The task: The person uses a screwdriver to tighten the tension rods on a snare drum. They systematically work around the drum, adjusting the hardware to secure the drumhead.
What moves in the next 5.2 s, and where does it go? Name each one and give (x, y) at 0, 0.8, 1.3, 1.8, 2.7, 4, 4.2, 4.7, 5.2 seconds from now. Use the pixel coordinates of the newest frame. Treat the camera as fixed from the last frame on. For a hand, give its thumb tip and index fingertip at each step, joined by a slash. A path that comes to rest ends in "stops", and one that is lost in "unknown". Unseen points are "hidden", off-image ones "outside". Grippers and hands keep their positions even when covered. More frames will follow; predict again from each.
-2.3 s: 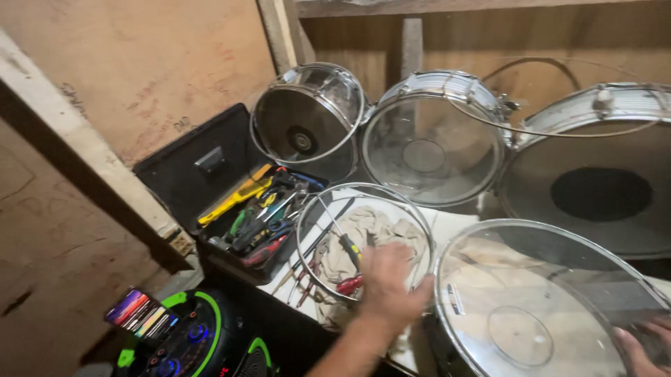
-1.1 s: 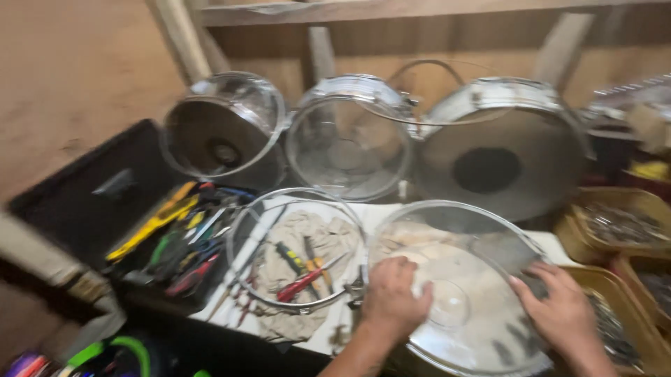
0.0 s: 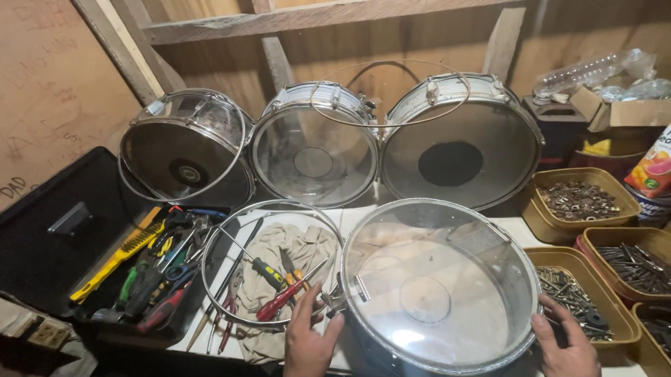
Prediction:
left hand: (339, 317)/(319, 283) (329, 309)/(326, 293) (332, 314)/(328, 294) (331, 316)/(325, 295) stops
right hand: (535, 315)/(545, 297) (533, 314)/(543, 296) (526, 312)/(541, 285) (497, 317)/(503, 299) (500, 317)/(501, 305) (503, 320)/(501, 307) (503, 318)/(500, 306) (499, 320)/(498, 308) (499, 322)/(498, 310)

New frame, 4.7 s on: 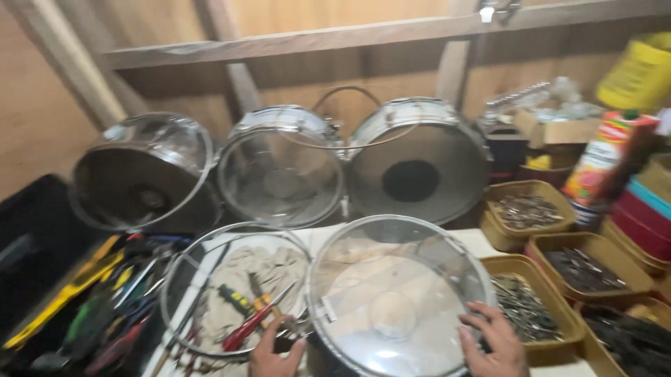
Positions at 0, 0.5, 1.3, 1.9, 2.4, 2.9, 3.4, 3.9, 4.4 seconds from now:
left hand: (302, 340)/(291, 318) (303, 340)/(294, 322) (304, 343)/(296, 321) (280, 333)/(283, 329) (282, 323)/(285, 340) stops
right hand: (463, 330)/(461, 318) (463, 332)/(462, 321) (380, 355)/(375, 333) (294, 335)/(289, 319) (292, 336)/(293, 323) (295, 332)/(291, 319) (291, 333)/(295, 323) stops

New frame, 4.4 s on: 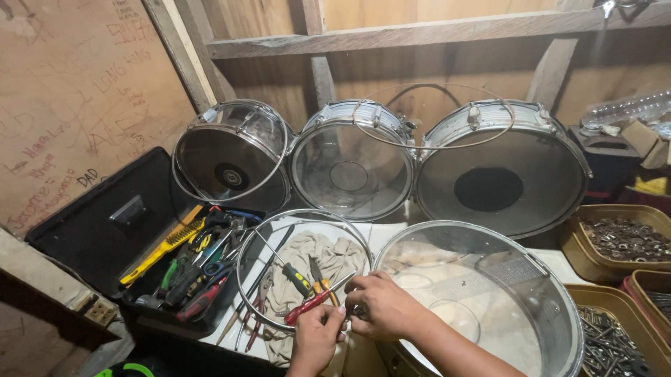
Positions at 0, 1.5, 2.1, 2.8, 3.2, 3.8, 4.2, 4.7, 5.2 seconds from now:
left hand: (342, 307)/(342, 326) (346, 320)/(349, 315) (349, 328)/(354, 304) (357, 330)/(360, 305) (355, 330)/(360, 303) (347, 319)/(343, 308) (343, 317)/(345, 313) (350, 328)/(348, 324) (349, 326)/(351, 324)
right hand: (351, 323)/(354, 314) (352, 320)/(355, 310) (345, 299)/(353, 300) (359, 300)/(367, 310) (363, 303)/(359, 285) (341, 312)/(348, 313) (343, 301)/(347, 298) (401, 308)/(398, 302) outside/(365, 355)

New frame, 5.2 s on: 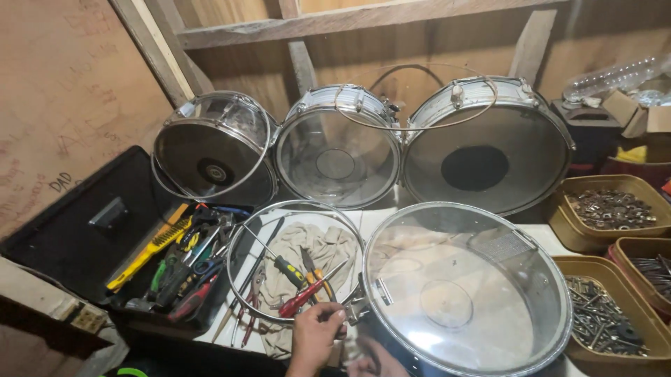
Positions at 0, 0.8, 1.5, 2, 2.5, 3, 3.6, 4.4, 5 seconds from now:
left hand: (342, 312)/(344, 310) (345, 323)/(344, 319) (347, 329)/(343, 306) (344, 322)/(339, 313) (347, 320)/(342, 312) (345, 320)/(346, 305) (341, 309)/(335, 305) (349, 302)/(343, 305) (352, 296)/(343, 301)
right hand: (353, 367)/(360, 339) (348, 326)/(356, 288) (380, 333)/(390, 291) (372, 315)/(363, 300) (372, 315)/(364, 303) (368, 319)/(360, 303) (362, 311)/(359, 302) (389, 287)/(386, 281) (385, 299)/(382, 293)

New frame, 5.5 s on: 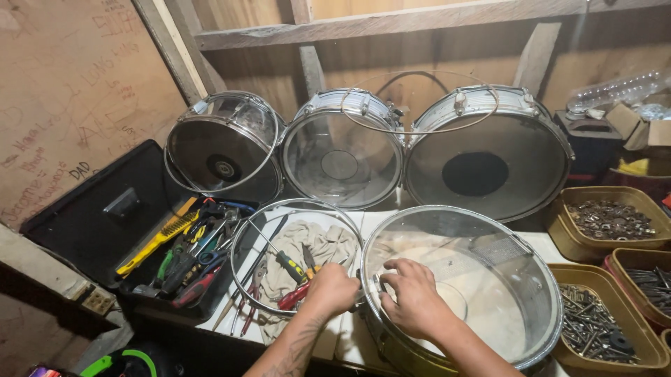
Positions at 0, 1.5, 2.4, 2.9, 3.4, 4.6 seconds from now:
left hand: (353, 284)/(350, 293) (336, 317)/(344, 292) (341, 317)/(348, 292) (351, 312)/(351, 286) (358, 308)/(353, 282) (362, 303)/(364, 283)
right hand: (382, 296)/(381, 283) (339, 290)/(363, 296) (339, 294)/(360, 298) (352, 288)/(364, 296) (365, 285)/(366, 294) (371, 285)/(380, 293)

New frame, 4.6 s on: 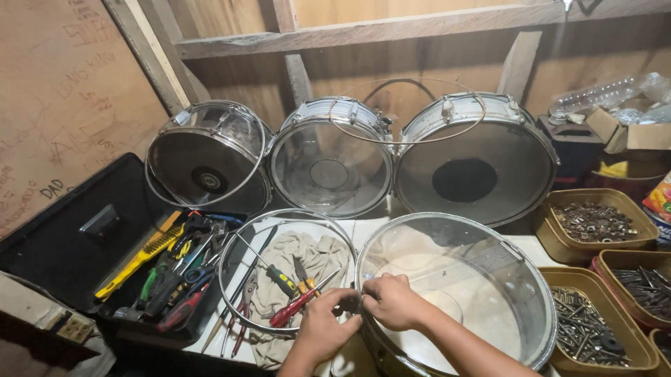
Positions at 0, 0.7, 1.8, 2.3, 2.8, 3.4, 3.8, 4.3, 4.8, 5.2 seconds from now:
green and yellow handled screwdriver: (279, 278) (279, 278) (279, 278) (279, 278) (279, 278) (279, 278) (279, 278) (279, 278) (264, 262) (212, 303)
left hand: (358, 317)/(359, 296) (356, 324)/(355, 299) (342, 316)/(346, 293) (349, 323)/(346, 304) (346, 329)/(344, 314) (278, 336)/(277, 330) (282, 313)/(281, 306) (289, 301)/(285, 291) (273, 275)/(277, 264) (203, 310)/(193, 304)

